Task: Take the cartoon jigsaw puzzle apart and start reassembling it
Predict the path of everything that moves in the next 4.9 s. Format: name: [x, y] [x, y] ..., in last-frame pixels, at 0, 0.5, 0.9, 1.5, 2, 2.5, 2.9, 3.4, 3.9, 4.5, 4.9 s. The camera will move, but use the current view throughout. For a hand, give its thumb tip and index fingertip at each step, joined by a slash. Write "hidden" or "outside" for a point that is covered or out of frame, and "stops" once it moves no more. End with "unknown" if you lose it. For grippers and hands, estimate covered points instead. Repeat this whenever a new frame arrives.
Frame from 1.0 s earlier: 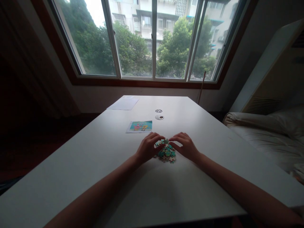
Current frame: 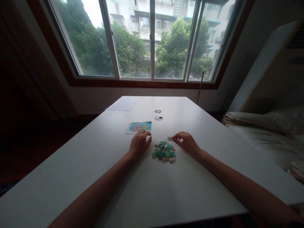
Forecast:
light green jigsaw piece: [170, 138] [165, 124] [161, 123] [158, 121] stops
green jigsaw piece: hidden hidden hidden hidden hidden hidden hidden [169, 143] [166, 142] [164, 138] [169, 134]
left hand: [150, 137]/[151, 137] [150, 135]/[149, 131] [150, 135]/[149, 131] [151, 136]/[150, 131] [151, 136]/[150, 133] [155, 141]/[160, 141] [156, 144]/[162, 143] [157, 145]/[164, 144] [164, 144]/[164, 146] [163, 139]/[162, 143] [160, 139]/[160, 142]
right hand: [173, 139]/[173, 140] [168, 125]/[168, 125] [163, 123]/[163, 122] [160, 122]/[160, 122] [160, 121]/[160, 120] [168, 137]/[166, 138] [169, 145]/[167, 143] [169, 144]/[169, 144] [167, 143]/[166, 142] [167, 140]/[166, 142] [171, 135]/[171, 137]

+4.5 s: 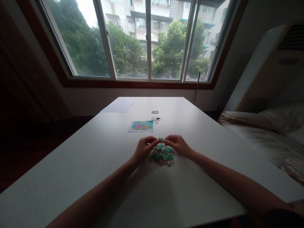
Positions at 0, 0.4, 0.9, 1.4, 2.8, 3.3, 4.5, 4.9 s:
green jigsaw piece: [161, 140] [166, 135] [167, 135] [162, 130] [160, 122] stops
left hand: [160, 140]/[159, 144] [158, 141]/[157, 144] [155, 142]/[155, 145] [155, 142]/[155, 145] [155, 142]/[155, 145] [155, 142]/[155, 145] [162, 147]/[161, 148] [161, 151]/[161, 152]
right hand: [164, 142]/[164, 143] [168, 136]/[168, 138] [170, 135]/[169, 137] [165, 130]/[164, 131] [161, 121]/[161, 121] [168, 147]/[165, 145] [165, 143]/[165, 146] [164, 145]/[163, 147]

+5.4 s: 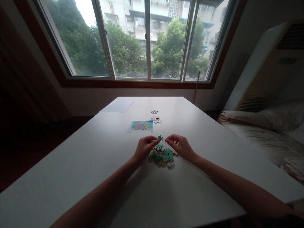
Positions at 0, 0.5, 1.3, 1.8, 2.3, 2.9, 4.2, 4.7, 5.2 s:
teal jigsaw piece: [160, 137] [162, 138] [170, 135] [161, 127] [156, 127] stops
left hand: [161, 140]/[159, 143] [163, 142]/[162, 143] [153, 140]/[153, 141] [152, 139]/[152, 141] [153, 140]/[153, 142] [153, 140]/[153, 142] [154, 139]/[152, 141] [155, 144]/[157, 145] [163, 148]/[163, 150]
right hand: [167, 140]/[166, 142] [166, 142]/[166, 143] [173, 137]/[174, 138] [163, 128]/[163, 129] [158, 126]/[158, 126] [157, 124]/[157, 124] [174, 149]/[172, 147] [171, 155]/[171, 151] [169, 150]/[167, 146]

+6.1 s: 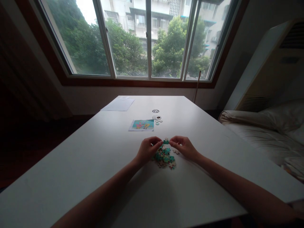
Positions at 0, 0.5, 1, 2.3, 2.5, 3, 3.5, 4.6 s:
teal jigsaw piece: [166, 142] [172, 134] [164, 128] [157, 126] stops
green jigsaw piece with tan back: [166, 139] [166, 139] [166, 139] [166, 139] [166, 139] [171, 139] [165, 139] [172, 131]
left hand: [163, 142]/[163, 145] [157, 139]/[156, 143] [156, 139]/[155, 142] [154, 139]/[154, 142] [155, 139]/[154, 142] [154, 139]/[154, 142] [164, 144]/[163, 146] [156, 140]/[155, 142]
right hand: [170, 143]/[169, 145] [176, 135]/[175, 137] [167, 128]/[168, 130] [162, 129]/[162, 130] [168, 142]/[167, 139] [172, 139]/[170, 140] [167, 138]/[166, 140] [174, 134]/[173, 136]

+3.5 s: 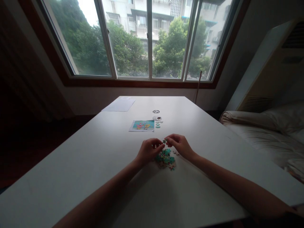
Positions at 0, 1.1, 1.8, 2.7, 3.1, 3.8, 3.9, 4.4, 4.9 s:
green jigsaw piece with tan back: [164, 141] [172, 132] [167, 124] [165, 122] stops
left hand: [164, 145]/[163, 147] [156, 141]/[155, 143] stops
right hand: [167, 139]/[166, 141] [174, 135]/[173, 137] [170, 126]/[170, 128] [166, 122]/[165, 121] [163, 121]/[163, 120] [165, 120]/[164, 120] [165, 121]/[164, 121] [167, 123]/[167, 123] [179, 156]/[179, 151]

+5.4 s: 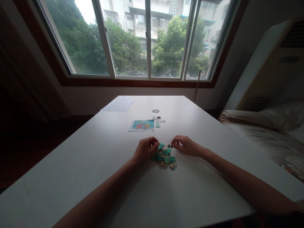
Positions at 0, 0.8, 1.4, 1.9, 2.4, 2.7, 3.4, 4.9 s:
teal jigsaw piece with tan back: [170, 146] [164, 141] [168, 139] [172, 136] [161, 135] [160, 135] [158, 133] [159, 133]
right hand: [173, 145]/[172, 147] [168, 143]/[168, 145] [171, 140]/[172, 142] [175, 137]/[174, 139] [164, 135]/[164, 136] [162, 135]/[161, 134] [161, 134]/[160, 133] [167, 145]/[168, 146]

